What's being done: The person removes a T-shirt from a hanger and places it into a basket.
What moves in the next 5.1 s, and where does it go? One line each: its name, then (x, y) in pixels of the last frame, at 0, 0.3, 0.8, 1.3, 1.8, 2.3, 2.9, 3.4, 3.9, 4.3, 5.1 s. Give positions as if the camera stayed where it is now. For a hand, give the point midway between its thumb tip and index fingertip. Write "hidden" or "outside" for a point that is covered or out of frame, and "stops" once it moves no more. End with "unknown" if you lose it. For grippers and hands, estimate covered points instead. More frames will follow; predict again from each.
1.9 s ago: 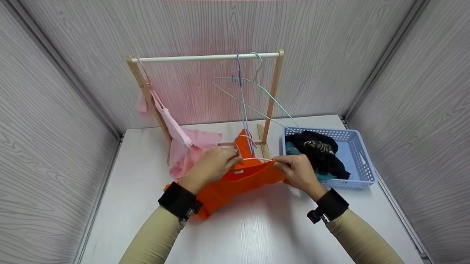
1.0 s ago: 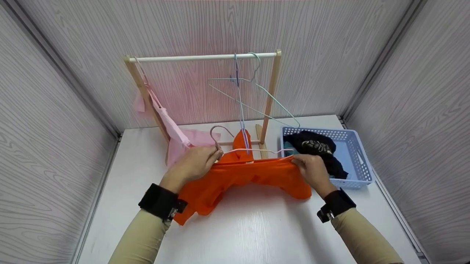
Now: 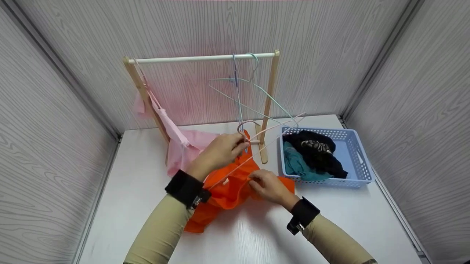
orange T-shirt: (231, 188) (231, 190) (231, 203) (230, 201) (230, 201) (230, 201) (230, 201) (230, 201) (231, 200) (236, 197) (243, 205)
pink wire hanger: (251, 147) (259, 147) (243, 161) (205, 165) (210, 159) (213, 113) (223, 104) stops
left hand: (245, 143) (252, 142) (234, 155) (200, 159) (207, 132) (211, 90) (219, 86) (214, 111) (216, 162) (212, 172) (213, 176)
right hand: (245, 178) (239, 191) (267, 186) (273, 188) (273, 188) (276, 187) (278, 192) (265, 191) (227, 197) (242, 202) (240, 194)

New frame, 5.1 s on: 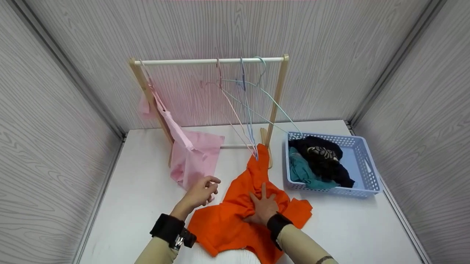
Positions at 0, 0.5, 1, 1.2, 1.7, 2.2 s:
orange T-shirt: (246, 211) (250, 220) (283, 191) (298, 172) (334, 149) hidden
right hand: (243, 200) (254, 202) (287, 168) (310, 147) (351, 135) unknown

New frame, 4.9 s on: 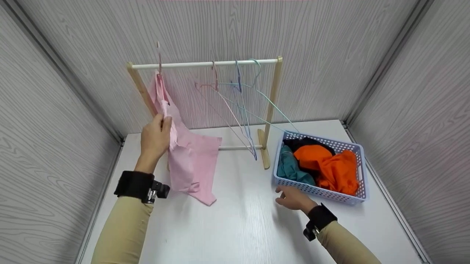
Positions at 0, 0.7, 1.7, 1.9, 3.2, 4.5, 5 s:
pink T-shirt: (187, 152) (176, 147) (201, 180) (221, 189) (235, 195) (233, 194) (235, 198)
pink wire hanger: (162, 97) (163, 106) (201, 157) (219, 164) (236, 165) (219, 161) (233, 160)
left hand: (164, 119) (131, 125) (166, 151) (186, 154) (226, 151) (213, 149) (225, 147)
right hand: (272, 194) (274, 197) (280, 174) (283, 170) (266, 168) (280, 170) (260, 174)

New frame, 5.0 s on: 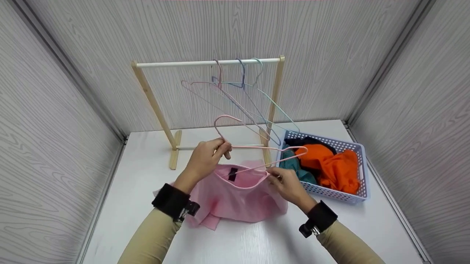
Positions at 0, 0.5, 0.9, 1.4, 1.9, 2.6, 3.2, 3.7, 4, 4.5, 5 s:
pink T-shirt: (236, 195) (236, 201) (228, 199) (228, 199) (228, 199) (228, 199) (228, 199) (228, 199) (223, 198) (227, 206) (234, 212)
pink wire hanger: (235, 158) (248, 151) (232, 148) (189, 153) (185, 149) (202, 106) (204, 109) (202, 104) stops
left hand: (228, 144) (245, 139) (228, 136) (186, 141) (186, 130) (199, 86) (200, 95) (188, 137) (187, 166) (188, 182) (192, 183)
right hand: (262, 172) (243, 182) (247, 189) (266, 189) (272, 193) (274, 194) (271, 197) (252, 186) (227, 188) (222, 207) (234, 206)

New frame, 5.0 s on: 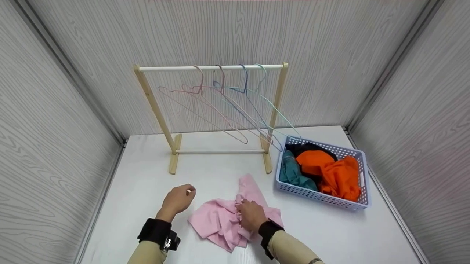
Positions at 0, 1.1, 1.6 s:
pink T-shirt: (234, 218) (287, 174) (312, 152)
right hand: (235, 212) (295, 154) (320, 143)

